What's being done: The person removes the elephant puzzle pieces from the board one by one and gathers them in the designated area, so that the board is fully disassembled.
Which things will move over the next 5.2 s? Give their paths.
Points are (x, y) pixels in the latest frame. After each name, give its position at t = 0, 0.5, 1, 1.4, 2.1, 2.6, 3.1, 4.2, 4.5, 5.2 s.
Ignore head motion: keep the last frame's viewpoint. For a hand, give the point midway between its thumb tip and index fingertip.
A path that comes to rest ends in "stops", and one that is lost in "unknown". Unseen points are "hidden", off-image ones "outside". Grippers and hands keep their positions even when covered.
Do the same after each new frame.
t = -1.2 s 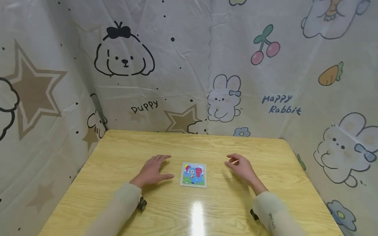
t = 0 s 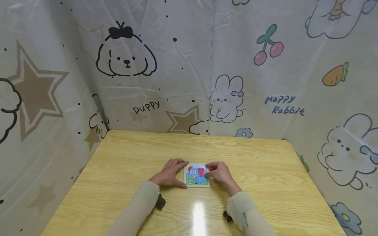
left hand: (188, 172) (188, 172) (188, 171) (188, 172) (188, 171) (195, 171) stops

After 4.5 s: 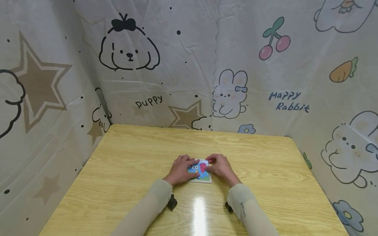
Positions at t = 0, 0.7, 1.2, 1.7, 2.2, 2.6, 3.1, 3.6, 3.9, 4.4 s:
white and pink corner puzzle piece: (205, 164) (205, 164) (205, 163) (206, 162) (213, 156) (221, 154) (226, 154) stops
right hand: (205, 163) (204, 163) (204, 163) (205, 161) (212, 155) (220, 154) (225, 154) stops

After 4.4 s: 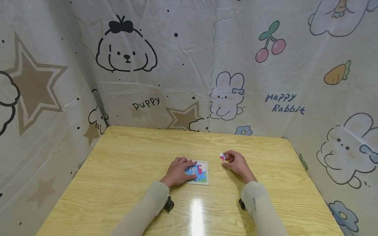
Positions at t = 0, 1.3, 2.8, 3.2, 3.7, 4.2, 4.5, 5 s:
pink and blue edge puzzle piece: (201, 172) (202, 171) (202, 171) (202, 170) (202, 170) (203, 170) (206, 168) (215, 163)
right hand: (221, 158) (204, 171) (204, 170) (204, 171) (203, 170) (205, 169) (208, 167) (216, 162)

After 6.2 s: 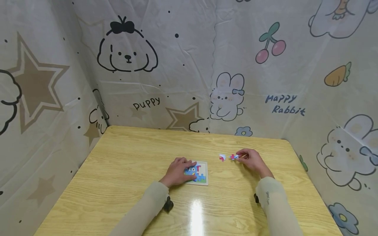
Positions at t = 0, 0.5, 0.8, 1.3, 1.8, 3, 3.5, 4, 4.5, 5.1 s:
right hand: (235, 156) (235, 157) (234, 158) (234, 157) (234, 158) (205, 177) (201, 178) (201, 178) (201, 177) (205, 173)

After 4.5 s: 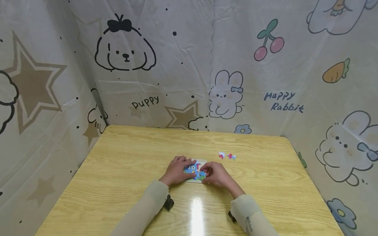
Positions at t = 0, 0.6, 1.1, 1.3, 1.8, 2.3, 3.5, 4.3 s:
blue and green corner puzzle piece: (202, 175) (205, 172) (216, 164) (221, 162) (235, 158) (240, 156) (242, 157) hidden
right hand: (201, 175) (204, 171) (216, 162) (221, 160) (235, 157) (240, 155) (242, 155) (225, 155)

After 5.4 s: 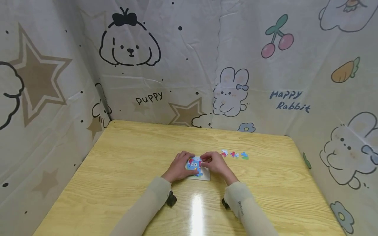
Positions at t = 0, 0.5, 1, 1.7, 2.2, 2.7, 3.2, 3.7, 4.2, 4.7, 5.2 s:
light blue edge puzzle piece: (198, 160) (198, 159) (198, 159) (198, 160) (198, 159) (198, 160) (199, 159) (205, 160) (214, 163) (221, 164) (224, 164)
right hand: (200, 160) (200, 159) (200, 159) (199, 159) (199, 159) (199, 159) (200, 160) (207, 160) (216, 163) (222, 164) (225, 164)

